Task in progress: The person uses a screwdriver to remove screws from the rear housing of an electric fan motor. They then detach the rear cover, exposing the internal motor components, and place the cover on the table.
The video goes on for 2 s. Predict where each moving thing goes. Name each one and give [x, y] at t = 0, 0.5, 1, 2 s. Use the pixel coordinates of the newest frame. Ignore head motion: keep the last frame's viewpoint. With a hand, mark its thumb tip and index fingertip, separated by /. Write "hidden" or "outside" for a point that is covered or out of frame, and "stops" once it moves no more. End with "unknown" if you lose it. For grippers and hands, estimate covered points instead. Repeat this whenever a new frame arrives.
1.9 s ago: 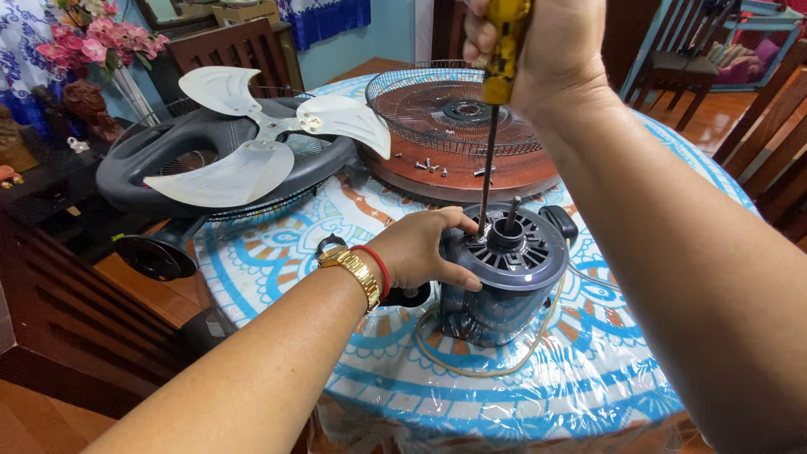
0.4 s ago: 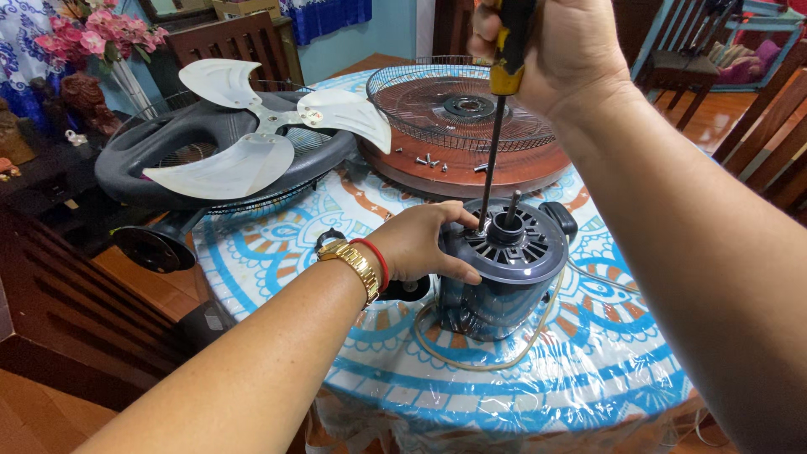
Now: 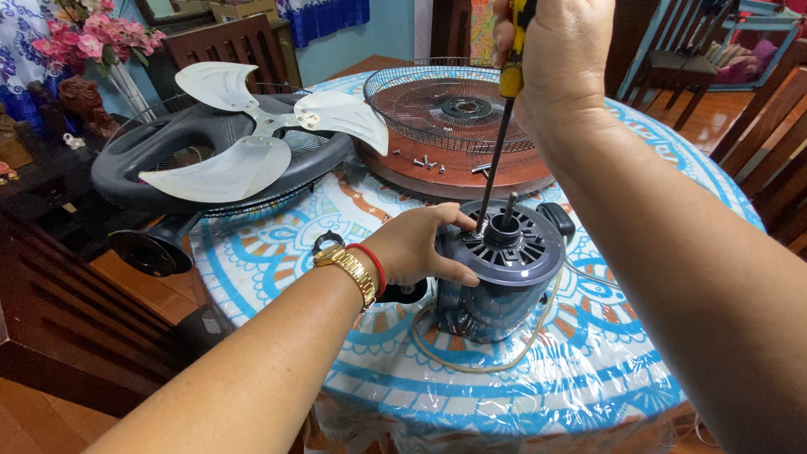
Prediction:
yellow and black screwdriver: [509, 91] [489, 93] [501, 94] [506, 94]
right hand: outside/[511, 6] outside outside outside

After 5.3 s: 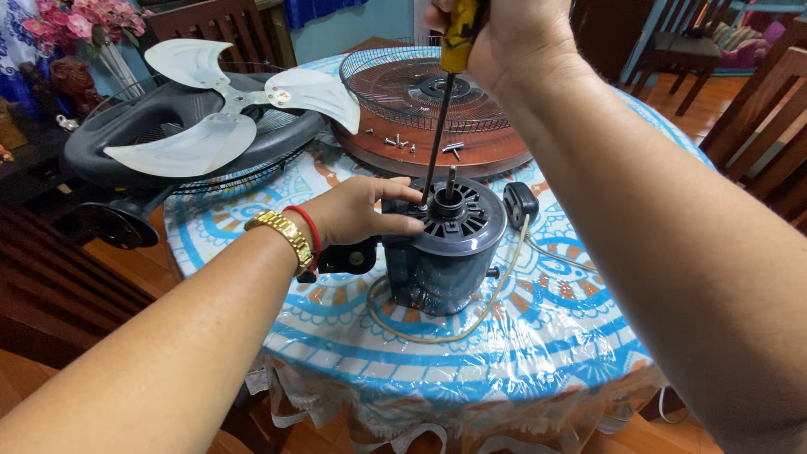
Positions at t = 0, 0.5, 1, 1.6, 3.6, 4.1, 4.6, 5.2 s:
yellow and black screwdriver: [453, 66] hidden hidden [447, 47] [443, 65] hidden hidden [428, 60]
left hand: [417, 234]/[424, 204] [425, 215]/[417, 204] [419, 216]/[420, 201] [420, 210]/[421, 193] stops

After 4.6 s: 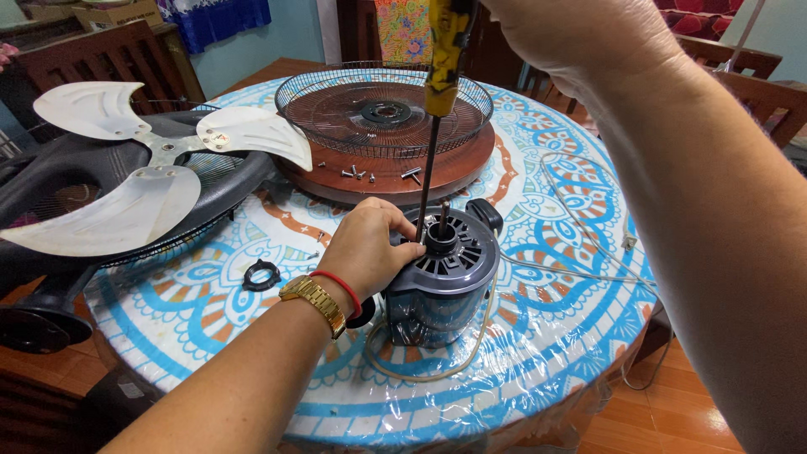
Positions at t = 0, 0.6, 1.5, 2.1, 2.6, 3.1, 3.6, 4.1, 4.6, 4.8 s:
yellow and black screwdriver: hidden [428, 104] [447, 99] [437, 100] [429, 101] [546, 102] [624, 102] [600, 241] [543, 264] [505, 270]
small metal screw: hidden [419, 239] hidden hidden [417, 235] [399, 171] hidden hidden hidden hidden
left hand: [421, 253]/[412, 243] [422, 250]/[414, 240] [418, 251]/[418, 237] [422, 252]/[413, 239] [423, 247]/[406, 246] [404, 182]/[387, 180] [285, 257]/[280, 252] [306, 283]/[309, 277] [374, 254]/[361, 206] [408, 310]/[383, 204]

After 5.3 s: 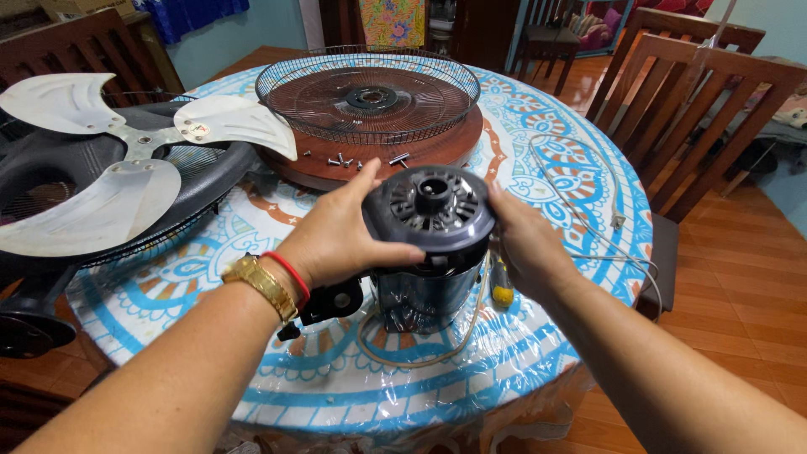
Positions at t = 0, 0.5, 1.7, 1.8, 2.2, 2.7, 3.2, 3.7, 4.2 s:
round vented black motor cover: [430, 209] [427, 121] [562, 211] [559, 214] [545, 224] [542, 223] [529, 217] hidden hidden
black fan motor housing with neck bracket: [422, 288] [422, 288] [419, 233] [419, 234] [424, 230] [412, 220] [399, 182] [408, 174] [431, 164]
left hand: [415, 262]/[370, 156] [408, 169]/[359, 51] [371, 311]/[349, 285] [371, 307]/[351, 286] [377, 299]/[353, 286] [359, 292]/[340, 281] [338, 254]/[335, 252] [336, 229]/[345, 251] [322, 227]/[354, 266]
right hand: [498, 186]/[463, 197] [511, 93]/[468, 125] [596, 224]/[587, 228] [593, 227]/[583, 233] [576, 239]/[566, 243] [565, 239]/[560, 251] [539, 214]/[550, 213] [513, 185]/[484, 185] [501, 188]/[499, 137]

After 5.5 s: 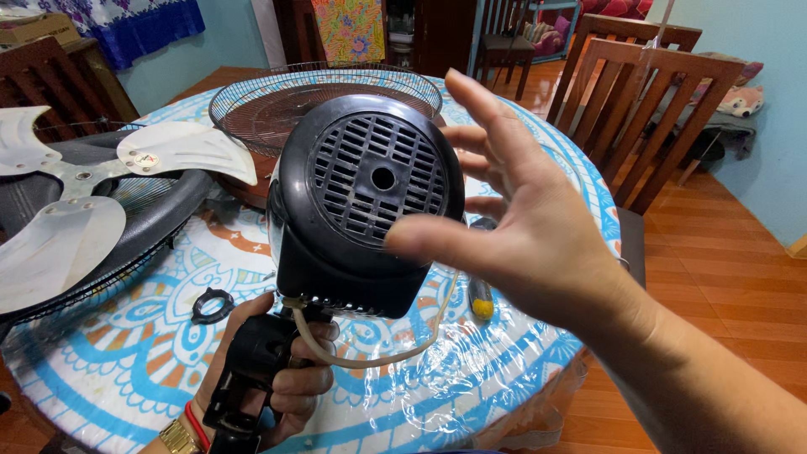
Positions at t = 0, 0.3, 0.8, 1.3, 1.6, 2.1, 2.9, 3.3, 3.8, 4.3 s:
black fan motor housing with neck bracket: [366, 202] [377, 208] [357, 243] [385, 266] [379, 273] [402, 275] [392, 283] stops
left hand: [268, 294]/[305, 336] [275, 294]/[314, 336] [288, 299]/[307, 335] [350, 316]/[335, 310] [360, 319]/[332, 321] [365, 351]/[323, 326] [347, 338]/[324, 324] [318, 323]/[338, 307] [275, 291]/[298, 298] [156, 331]/[187, 344]
right hand: [398, 243]/[449, 77] [355, 293]/[465, 48] [466, 171]/[448, 183] [471, 221]/[449, 237] [460, 232]/[438, 242] [443, 278]/[439, 267] [447, 272]/[455, 286] [459, 279]/[456, 278] [496, 256]/[493, 254] [498, 215]/[494, 216]

